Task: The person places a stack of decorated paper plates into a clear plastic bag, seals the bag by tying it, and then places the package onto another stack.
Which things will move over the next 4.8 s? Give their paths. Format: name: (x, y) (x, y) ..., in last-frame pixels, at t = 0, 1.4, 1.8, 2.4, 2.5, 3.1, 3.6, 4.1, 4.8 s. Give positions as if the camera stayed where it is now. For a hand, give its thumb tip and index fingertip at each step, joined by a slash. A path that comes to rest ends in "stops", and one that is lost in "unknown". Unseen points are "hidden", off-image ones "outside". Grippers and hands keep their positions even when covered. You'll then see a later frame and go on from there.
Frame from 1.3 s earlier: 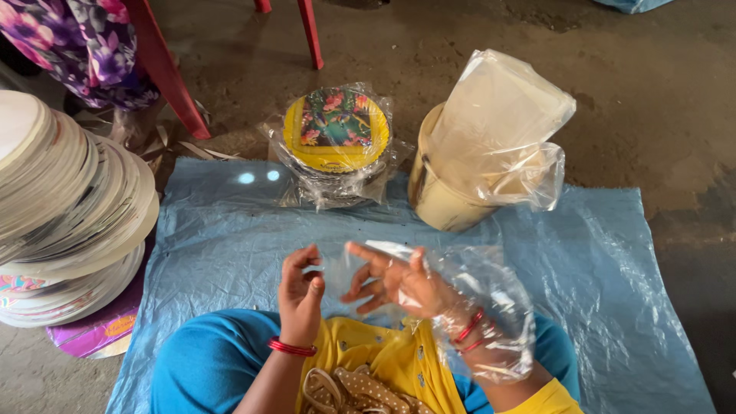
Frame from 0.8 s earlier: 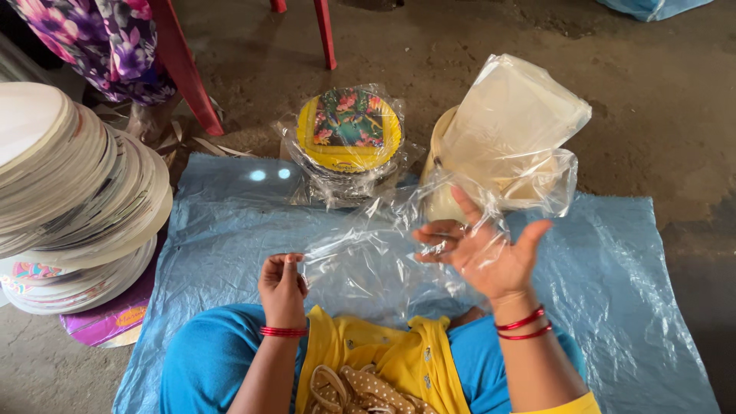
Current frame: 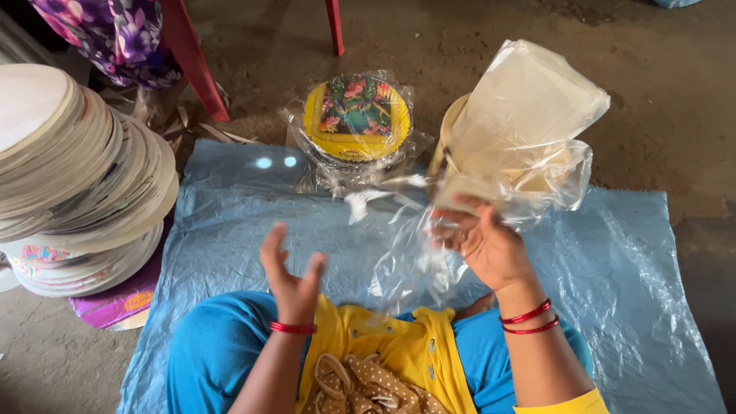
clear empty plastic bag: (416, 244) (416, 226) (401, 221) (378, 226) (381, 224) (392, 197) (412, 264) (426, 224) (353, 251)
left hand: (322, 255)/(281, 229) (370, 287)/(350, 257) (303, 251)/(306, 253) (306, 255)/(301, 253) (336, 276)/(342, 259) (313, 254)/(300, 241) (309, 259)/(312, 228) (346, 273)/(348, 249) (349, 280)/(358, 261)
right hand: (494, 210)/(457, 198) (495, 205)/(480, 198) (512, 201)/(494, 200) (477, 212)/(514, 188) (424, 248)/(445, 210) (433, 255)/(418, 222) (516, 231)/(497, 234) (534, 197)/(514, 178) (387, 272)/(396, 238)

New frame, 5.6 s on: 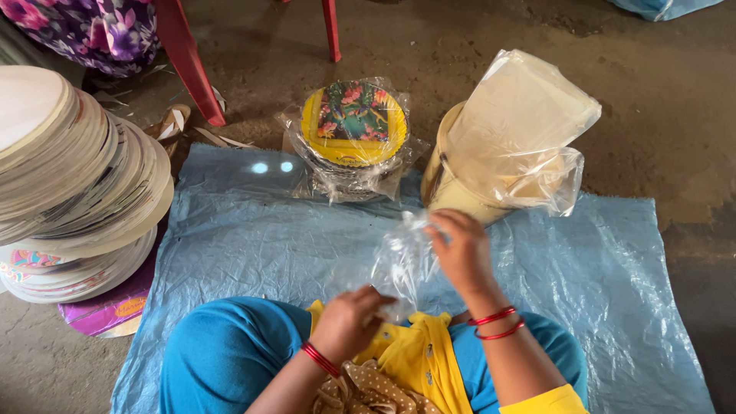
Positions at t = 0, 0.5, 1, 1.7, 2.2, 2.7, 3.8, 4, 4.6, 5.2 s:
clear empty plastic bag: (400, 262) (398, 250) (384, 244) (400, 237) (377, 249) (380, 246) (379, 282) (384, 275) (385, 280) (406, 266)
wrapped yellow floral plate pack: (354, 124) (354, 124) (354, 124) (354, 124) (354, 124) (354, 124) (356, 125) (356, 123) (356, 128) (299, 225)
left hand: (382, 319)/(394, 302) (326, 279)/(336, 253) (313, 269)/(328, 251) (344, 285)/(350, 253) (353, 286)/(359, 256) (355, 280)/(359, 251) (390, 326)/(405, 313) stops
right hand: (423, 233)/(426, 221) (474, 218)/(470, 192) (462, 250)/(432, 229) (492, 216)/(489, 213) (422, 258)/(419, 260) (386, 305)/(367, 285) (359, 172)/(360, 169) (370, 141)/(369, 140) (351, 189)/(351, 165) (298, 282)/(293, 278)

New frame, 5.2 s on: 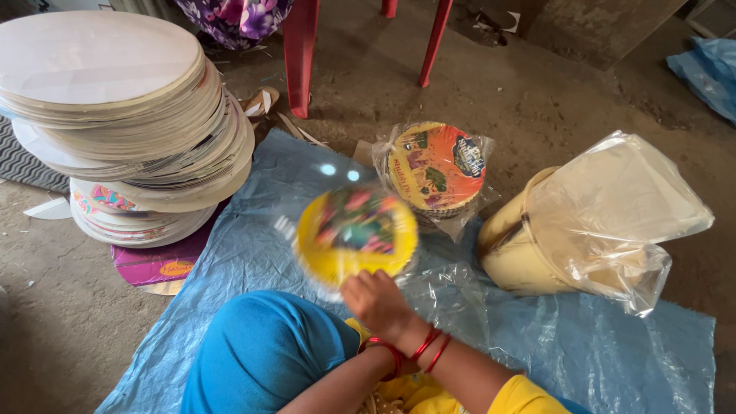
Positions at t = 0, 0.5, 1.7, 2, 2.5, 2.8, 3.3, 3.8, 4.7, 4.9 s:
clear empty plastic bag: (443, 305) (422, 312) (416, 313) (410, 316) (402, 317) (418, 318) (447, 297) (418, 308) (442, 308) (426, 306)
wrapped yellow floral plate pack: (357, 237) (345, 259) (345, 259) (345, 259) (345, 259) (345, 259) hidden hidden hidden hidden
wrapped orange and yellow plate pack: (437, 167) (441, 165) (419, 148) (402, 139) (386, 127) (379, 143) (351, 248) (348, 247) hidden hidden
wrapped mint green floral plate pack: hidden hidden (442, 187) (442, 187) (442, 187) (442, 187) (442, 187) (430, 178) (351, 245) (351, 243)
left hand: (417, 361)/(430, 353) (416, 367)/(435, 353) (418, 362)/(436, 351) (418, 369)/(435, 357) (430, 369)/(444, 367) (422, 369)/(436, 360) (419, 368)/(433, 359) (416, 364)/(430, 353) stops
right hand: (348, 297)/(344, 291) (447, 216)/(435, 204) (444, 183)/(462, 190) (431, 164)/(437, 191) (391, 154)/(384, 141) (391, 188)/(379, 179) (365, 303)/(364, 276) (424, 213)/(428, 213) (391, 262)/(387, 250) (439, 209)/(443, 190)

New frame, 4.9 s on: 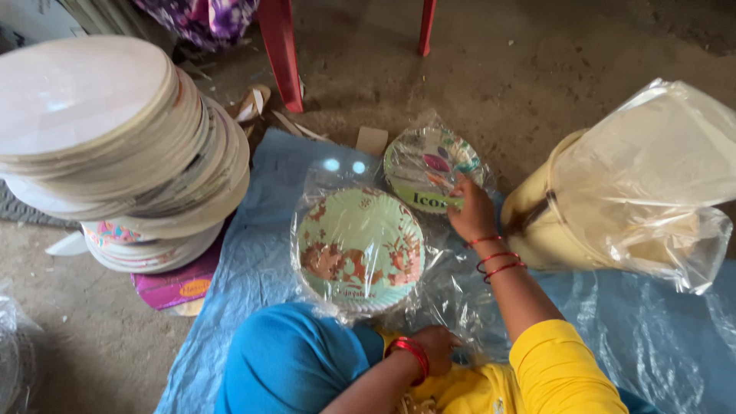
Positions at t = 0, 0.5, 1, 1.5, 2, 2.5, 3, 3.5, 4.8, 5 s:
clear empty plastic bag: (449, 301) (451, 301) (482, 297) (483, 290) (472, 296) (466, 309) (462, 291) (464, 307) (462, 360) (422, 353)
wrapped leaf-print Icon plate pack: (432, 169) (422, 161) (367, 248) (363, 242) (303, 201) stops
left hand: (444, 363)/(458, 349) (441, 363)/(457, 350) (445, 364)/(455, 350) (444, 361)/(457, 348) (441, 361)/(444, 351) (435, 363)/(459, 350) (427, 339)/(436, 291) (427, 350)/(437, 307) (380, 362)/(399, 320) (306, 352)/(323, 312)
right hand: (449, 200)/(451, 179) (450, 191)/(451, 191) (390, 309)/(379, 298) (421, 244)/(397, 258) (374, 223)/(369, 220) (539, 314)/(531, 297) (501, 324)/(500, 299) (515, 317)/(519, 294) outside/(699, 408) outside/(707, 411)

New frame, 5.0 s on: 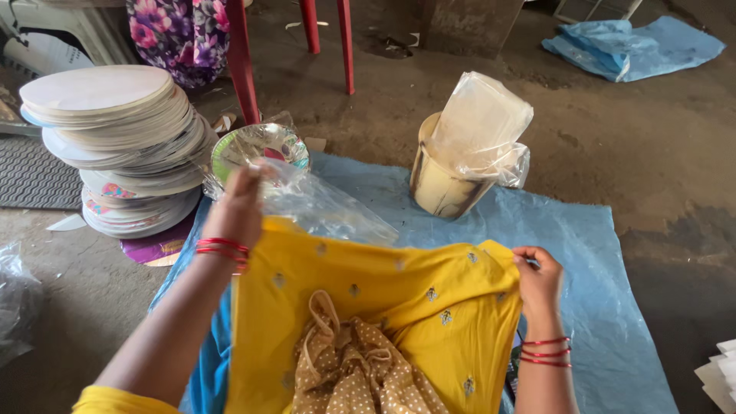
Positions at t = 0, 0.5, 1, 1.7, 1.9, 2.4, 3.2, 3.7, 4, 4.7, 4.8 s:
clear empty plastic bag: (322, 209) (323, 204) (344, 194) (330, 198) (339, 203) (368, 169) (355, 193) (343, 188) (343, 186) (364, 191) (362, 190)
left hand: (249, 203)/(258, 177) (274, 206)/(265, 173) (330, 213)/(335, 186) (348, 231)/(353, 204) (350, 233)/(357, 206) (343, 219)/(342, 191) (330, 215)/(328, 192) (334, 215)/(328, 188) (340, 221)/(349, 193) (332, 218)/(339, 210) (328, 216)/(336, 208)
right hand: (515, 258)/(514, 253) (469, 234)/(478, 227) (364, 214)/(358, 206) (368, 232)/(360, 221) (369, 233)/(367, 215) (377, 191)/(393, 153) (391, 199)/(400, 186) (382, 191)/(380, 185) (357, 218)/(355, 198) (383, 199)/(397, 170) (383, 199)/(398, 172)

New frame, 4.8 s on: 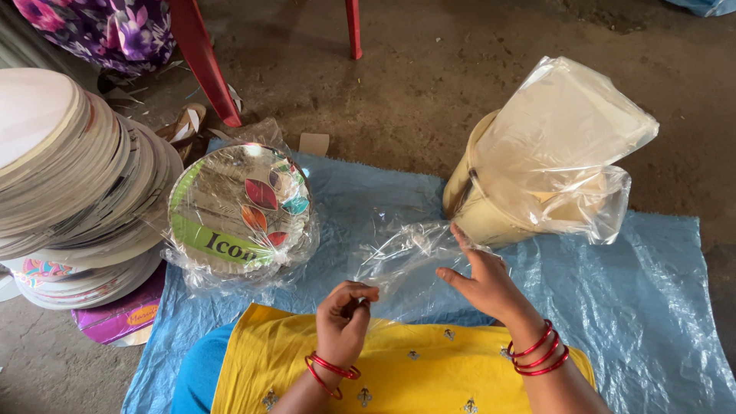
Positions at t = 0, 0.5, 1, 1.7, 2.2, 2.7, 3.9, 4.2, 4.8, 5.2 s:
clear empty plastic bag: (408, 260) (406, 262) (421, 263) (434, 269) (435, 265) (446, 259) (397, 249) (445, 274) (488, 306) (484, 300)
left hand: (364, 304)/(376, 295) (354, 310)/(369, 299) (411, 367)/(434, 355) (432, 387)/(456, 373) (421, 371)/(445, 357) (413, 356)/(433, 341) (384, 324)/(395, 294) (433, 387)/(467, 352) (455, 413)/(493, 392) outside/(491, 395)
right hand: (440, 272)/(456, 225) (439, 269)/(452, 227) (443, 261)/(476, 209) (455, 251)/(487, 205) (460, 247)/(474, 211) (435, 259)/(472, 210) (403, 301)/(395, 282) (419, 267)/(432, 224) (466, 255)/(469, 207) (500, 235)/(474, 197)

